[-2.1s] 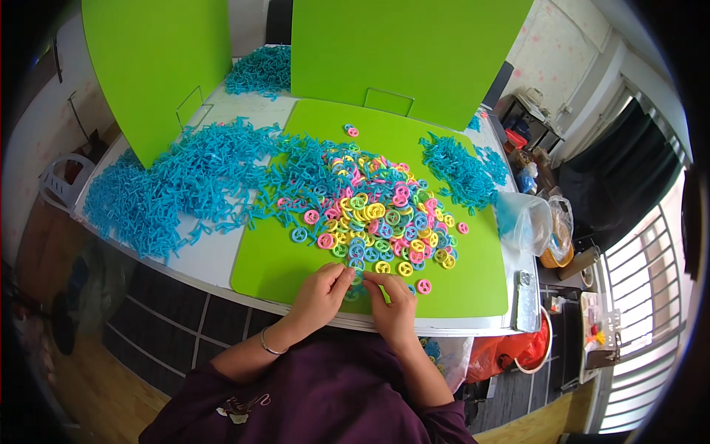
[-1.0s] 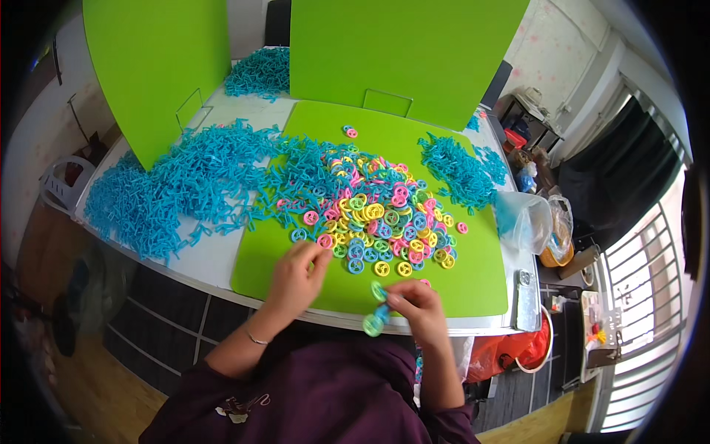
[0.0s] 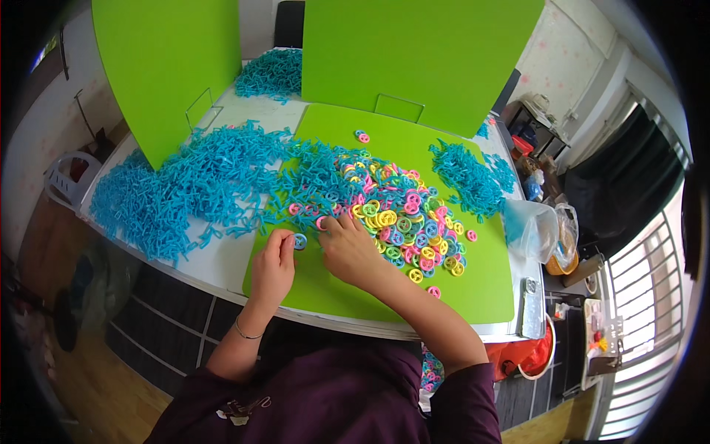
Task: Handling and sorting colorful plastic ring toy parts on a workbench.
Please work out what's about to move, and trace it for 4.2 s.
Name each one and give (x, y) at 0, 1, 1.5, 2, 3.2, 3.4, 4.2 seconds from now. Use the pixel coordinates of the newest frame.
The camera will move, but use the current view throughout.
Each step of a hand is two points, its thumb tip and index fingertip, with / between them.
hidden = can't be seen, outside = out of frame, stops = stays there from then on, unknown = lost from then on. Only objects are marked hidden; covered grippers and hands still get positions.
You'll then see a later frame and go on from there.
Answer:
blue plastic wheel ring: (300, 241) (300, 239) (302, 239) hidden (366, 248) (366, 248) (361, 255)
left hand: (291, 239)/(290, 237) (292, 237)/(293, 236) (295, 238)/(295, 238) (360, 244)/(359, 235) (361, 250)/(362, 245) (360, 249)/(363, 247) (355, 247)/(353, 254)
right hand: (331, 246)/(327, 236) (336, 224)/(334, 217) (332, 241)/(332, 226) (367, 259)/(370, 250) (381, 253)/(381, 247) (378, 255)/(380, 246) (369, 267)/(371, 257)

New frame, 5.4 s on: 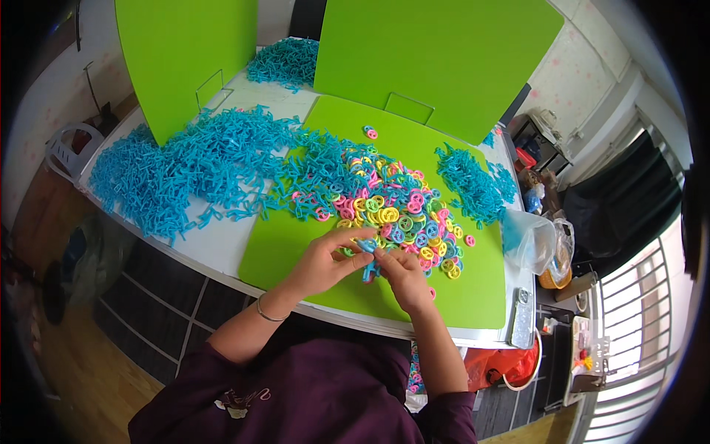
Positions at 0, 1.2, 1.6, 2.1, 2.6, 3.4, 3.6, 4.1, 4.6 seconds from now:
blue plastic wheel ring: (366, 245) (368, 249) (365, 248) (366, 251) (386, 274) hidden hidden hidden hidden
teal plastic toy frame: (374, 264) (376, 254) (372, 256) (370, 255) (398, 281) (373, 256) (367, 250) (373, 254) (373, 250)
left hand: (367, 251)/(369, 230) (359, 248)/(361, 240) (356, 246)/(359, 240) (357, 249)/(361, 241) (334, 228)/(335, 207) (334, 229)/(335, 224) (353, 246)/(355, 241) (368, 268)/(374, 239) (364, 257)/(368, 247)
right hand: (381, 252)/(367, 260) (376, 257)/(376, 248) (366, 264)/(369, 251) (370, 259)/(372, 247) (394, 287)/(398, 277) (389, 281)/(395, 254) (373, 260)/(379, 237) (381, 258)/(382, 247) (377, 260)/(382, 236)

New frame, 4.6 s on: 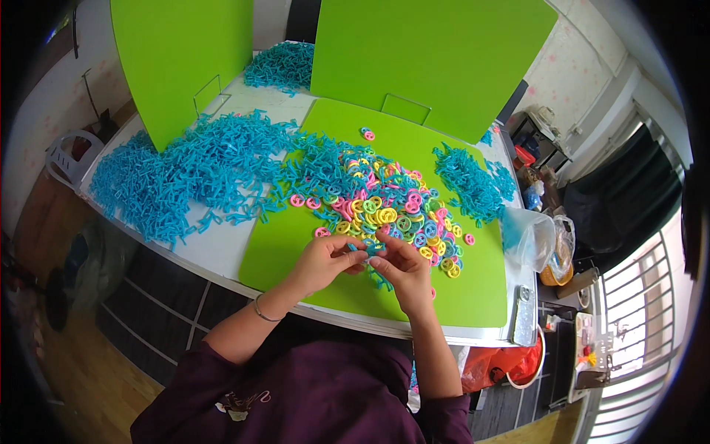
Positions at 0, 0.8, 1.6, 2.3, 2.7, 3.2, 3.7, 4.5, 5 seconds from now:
teal plastic toy frame: (372, 251) (397, 248) (369, 254) (371, 255) (371, 262) (386, 263) (380, 270) (371, 267) (377, 268)
blue plastic wheel ring: hidden hidden hidden hidden hidden (361, 236) (375, 258) (371, 253) (374, 251)
left hand: (362, 258)/(367, 248) (359, 249)/(362, 237) (360, 251)/(365, 245) (361, 250)/(367, 245) (350, 235)/(357, 232) (357, 241)/(364, 228) (362, 258)/(376, 248) (366, 250)/(372, 245) (369, 248)/(373, 244)
right hand: (376, 260)/(380, 237) (391, 252)/(389, 240) (370, 261)/(374, 244) (370, 264)/(374, 245) (381, 267)/(379, 246) (394, 252)/(387, 249) (387, 254)/(382, 257) (373, 260)/(378, 256) (378, 258)/(381, 248)

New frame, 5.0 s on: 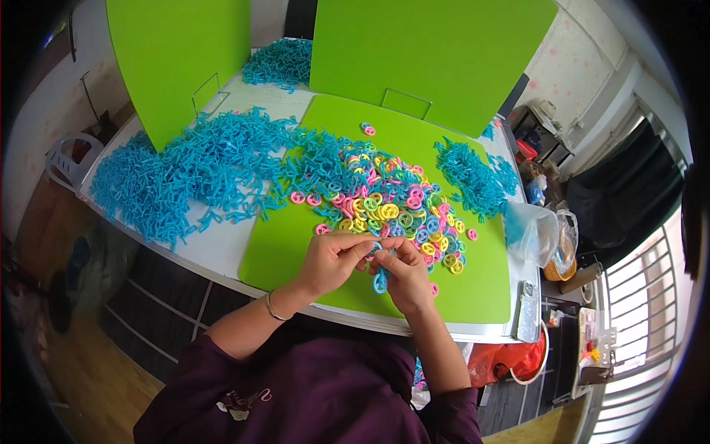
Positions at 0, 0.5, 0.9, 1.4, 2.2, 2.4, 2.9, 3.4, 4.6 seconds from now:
blue plastic wheel ring: (380, 283) (370, 272) (364, 276) (447, 331) hidden hidden hidden hidden hidden
teal plastic toy frame: (378, 264) (375, 260) (371, 263) (454, 319) hidden hidden hidden hidden hidden
blue plastic wheel ring: (375, 248) (375, 247) (375, 253) (458, 306) hidden hidden hidden hidden hidden
teal plastic toy frame: hidden hidden hidden (384, 276) (396, 274) (399, 274) (381, 272) (375, 270) (382, 266)
left hand: (369, 244)/(374, 241) (364, 248)/(377, 238) (358, 249)/(377, 240) (358, 238)/(360, 225) (354, 236)/(355, 234) (357, 236)/(365, 237) (366, 251)/(366, 258) (368, 250)/(364, 257) (375, 251)/(376, 250)
right hand: (379, 254)/(382, 244) (376, 257)/(381, 250) (375, 258)/(378, 248) (454, 318)/(453, 299) (382, 277)/(388, 266) (403, 261)/(400, 258) (380, 265)/(379, 262) (376, 263)/(380, 262) (395, 257)/(392, 238)

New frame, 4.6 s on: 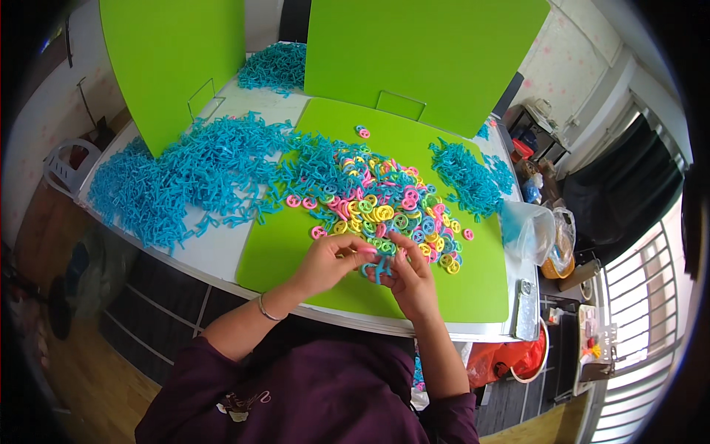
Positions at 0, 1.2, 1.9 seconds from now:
pink plastic wheel ring: (367, 251) (378, 271) (367, 276)
teal plastic toy frame: (379, 268) (393, 257) (378, 264)
pink plastic wheel ring: (318, 233) (320, 233) (369, 252)
left hand: (372, 253)/(373, 252) (322, 232)/(318, 219) (365, 247)/(371, 240)
right hand: (392, 259)/(389, 240) (392, 260)/(386, 253) (376, 265)/(372, 255)

